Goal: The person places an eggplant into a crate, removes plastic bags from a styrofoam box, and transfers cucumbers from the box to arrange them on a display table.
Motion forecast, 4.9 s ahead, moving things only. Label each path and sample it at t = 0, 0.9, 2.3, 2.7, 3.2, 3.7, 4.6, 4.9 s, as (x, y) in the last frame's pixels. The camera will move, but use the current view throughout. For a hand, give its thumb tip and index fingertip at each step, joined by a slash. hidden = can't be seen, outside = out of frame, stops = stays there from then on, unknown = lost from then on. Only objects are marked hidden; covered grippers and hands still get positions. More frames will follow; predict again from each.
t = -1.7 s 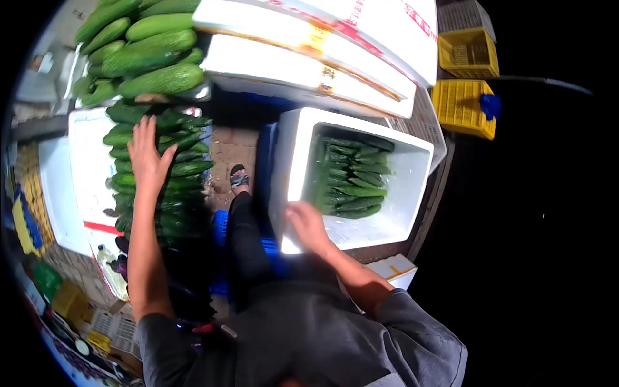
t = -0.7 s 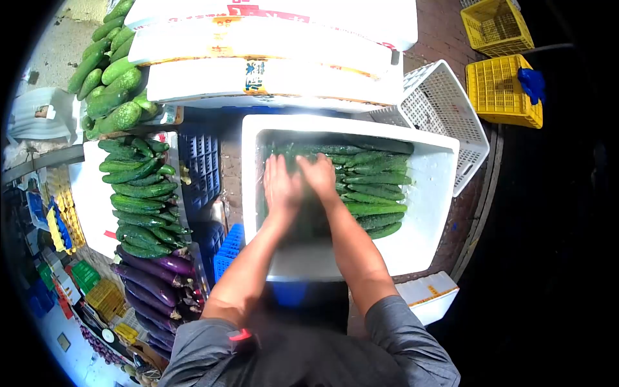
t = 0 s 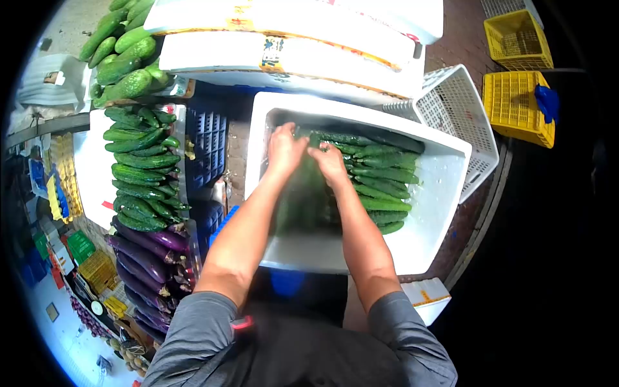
bunch of dark green cucumbers: (305, 182) (323, 200) (129, 126) (128, 129) (122, 128) (130, 122) stops
left hand: (305, 138)/(293, 125) (331, 173)/(317, 158) (121, 132)/(113, 112) (110, 147)/(103, 136) (118, 148)/(107, 137) (121, 136)/(108, 126) (258, 215)/(259, 202) (292, 182)/(274, 166)
right hand: (309, 150)/(317, 146) (347, 172)/(347, 165) (155, 131)/(152, 131) (150, 135)/(147, 136) (122, 129)/(132, 109) (135, 110)/(149, 116) (303, 205)/(308, 204) (303, 147)/(312, 142)

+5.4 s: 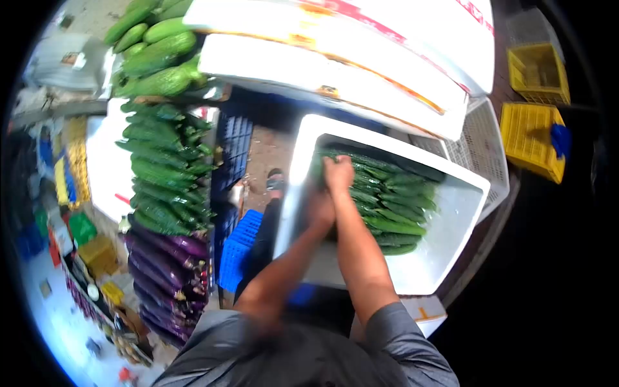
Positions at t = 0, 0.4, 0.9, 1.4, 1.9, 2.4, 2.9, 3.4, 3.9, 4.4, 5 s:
bunch of green cucumbers: (324, 189) (339, 206) (373, 257) (152, 177) (154, 153) (159, 150) (154, 150) stops
long green cucumber: hidden hidden hidden hidden hidden hidden hidden (308, 198) (314, 213) (262, 253) (123, 220)
left hand: (333, 193)/(318, 182) (339, 194)/(325, 183) (394, 271)/(397, 241) (160, 185)/(162, 165) (138, 158)/(130, 140) (136, 147)/(127, 132) (136, 157)/(122, 141) (262, 235)/(259, 221) (274, 253)/(273, 241) (226, 266)/(228, 252) (154, 247)/(160, 243)
right hand: (327, 158)/(339, 159) (350, 175)/(351, 178) (444, 249)/(436, 238) (204, 172)/(188, 164) (181, 175)/(183, 174) (181, 172)/(185, 176) (231, 226)/(232, 219) (316, 183)/(323, 180) (320, 199)/(326, 195) (316, 274)/(329, 251) (160, 209)/(161, 216)

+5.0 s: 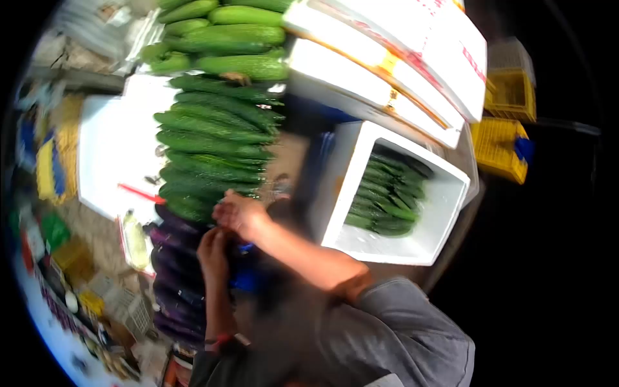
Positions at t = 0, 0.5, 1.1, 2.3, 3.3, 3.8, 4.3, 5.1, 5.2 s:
long green cucumber: (198, 201) (261, 214) hidden hidden hidden hidden hidden hidden hidden
large bunch of long cucumbers: (392, 198) (392, 198) (397, 193) (400, 193) (409, 195) (407, 196) (413, 211) (265, 180) (225, 187)
left hand: (222, 233)/(226, 229) (375, 226)/(371, 217) (410, 179)/(401, 168) (415, 186)/(402, 170) (425, 189)/(402, 171) (419, 197)/(407, 178) (424, 229)/(412, 204) (296, 257)/(255, 239) (260, 250)/(225, 242)
right hand: (231, 192)/(228, 200) (387, 222)/(379, 221) (394, 206)/(381, 204) (410, 209)/(399, 198) (420, 206)/(412, 196) (418, 206)/(412, 198) (404, 234)/(400, 228) (304, 227)/(295, 207) (267, 224)/(257, 206)

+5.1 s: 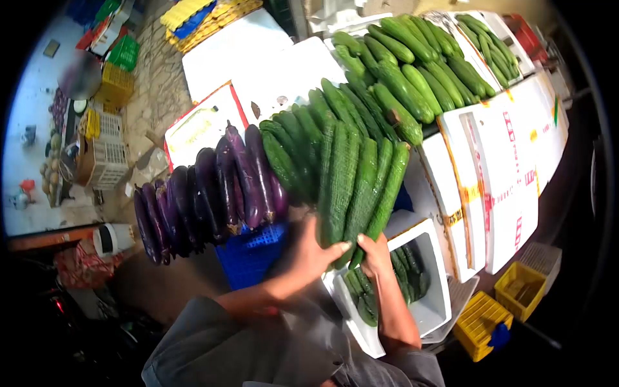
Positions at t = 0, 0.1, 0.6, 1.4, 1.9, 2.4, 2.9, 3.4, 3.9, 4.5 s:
large bunch of long cucumbers: (358, 189) (329, 167) (290, 157) (300, 150) stops
long green cucumber: hidden hidden hidden hidden hidden (367, 300) (371, 309) (383, 315) (401, 299) (366, 99)
left hand: (348, 246)/(330, 212) (326, 221)/(305, 195) (290, 189)/(266, 182) (292, 188)/(275, 183) (285, 194)/(277, 191) (298, 226)/(287, 216) (373, 299)/(374, 293) (373, 309)/(368, 309) (380, 282)/(379, 276) (350, 138)/(350, 134)
right hand: (359, 237)/(360, 222) (340, 213)/(340, 198) (305, 169)/(317, 160) (327, 151)/(341, 135) (358, 230)/(366, 221) (374, 318)/(371, 318) (368, 300)/(365, 299) (374, 307)/(371, 305) (370, 317)/(383, 315) (372, 148)/(394, 126)

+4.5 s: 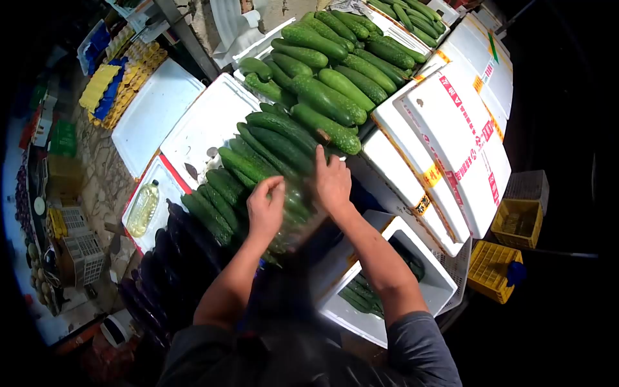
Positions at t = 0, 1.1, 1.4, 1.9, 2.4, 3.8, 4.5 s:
long green cucumber: (285, 134) (289, 151) stops
bunch of bumpy dark cucumbers: (382, 260) (382, 260) (382, 262) (383, 275) (382, 262) (376, 258) (382, 262)
left hand: (281, 186)/(280, 180) (391, 296)/(388, 290) (380, 303)/(377, 297) (385, 300)/(380, 301) (392, 268)/(386, 271) (391, 265)/(392, 265) (386, 266)/(391, 263)
right hand: (309, 182)/(324, 149) (414, 273)/(406, 273) (416, 273)/(411, 273) (396, 314)/(401, 303) (414, 274)/(419, 270) (408, 265)/(401, 268) (407, 268)/(401, 258)

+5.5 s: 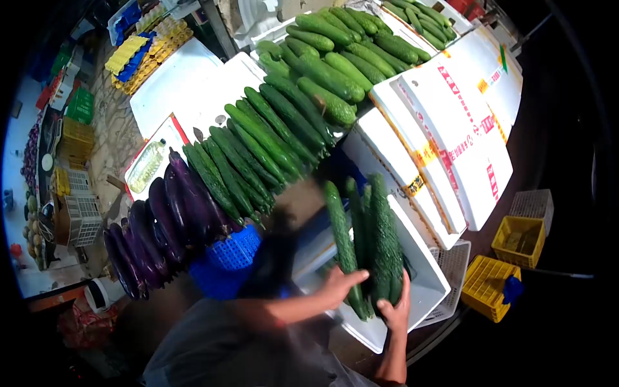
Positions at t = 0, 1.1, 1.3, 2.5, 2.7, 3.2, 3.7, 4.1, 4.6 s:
bunch of bumpy dark cucumbers: (368, 242) (281, 121) (279, 124) (282, 131) stops
left hand: (365, 274)/(367, 265) (255, 143)/(254, 149) (256, 149)/(253, 153) (350, 281)/(338, 289) (357, 280)/(346, 289) (361, 282)/(353, 289) (360, 284)/(355, 296) (359, 277)/(353, 284) (358, 275)/(363, 276)
right hand: (378, 301)/(400, 268) (312, 122)/(324, 109) (320, 123)/(329, 109) (380, 290)/(383, 288) (384, 279)/(388, 275) (379, 267)/(387, 263) (374, 270)/(382, 264) (374, 270)/(375, 269) (375, 271)/(377, 268)

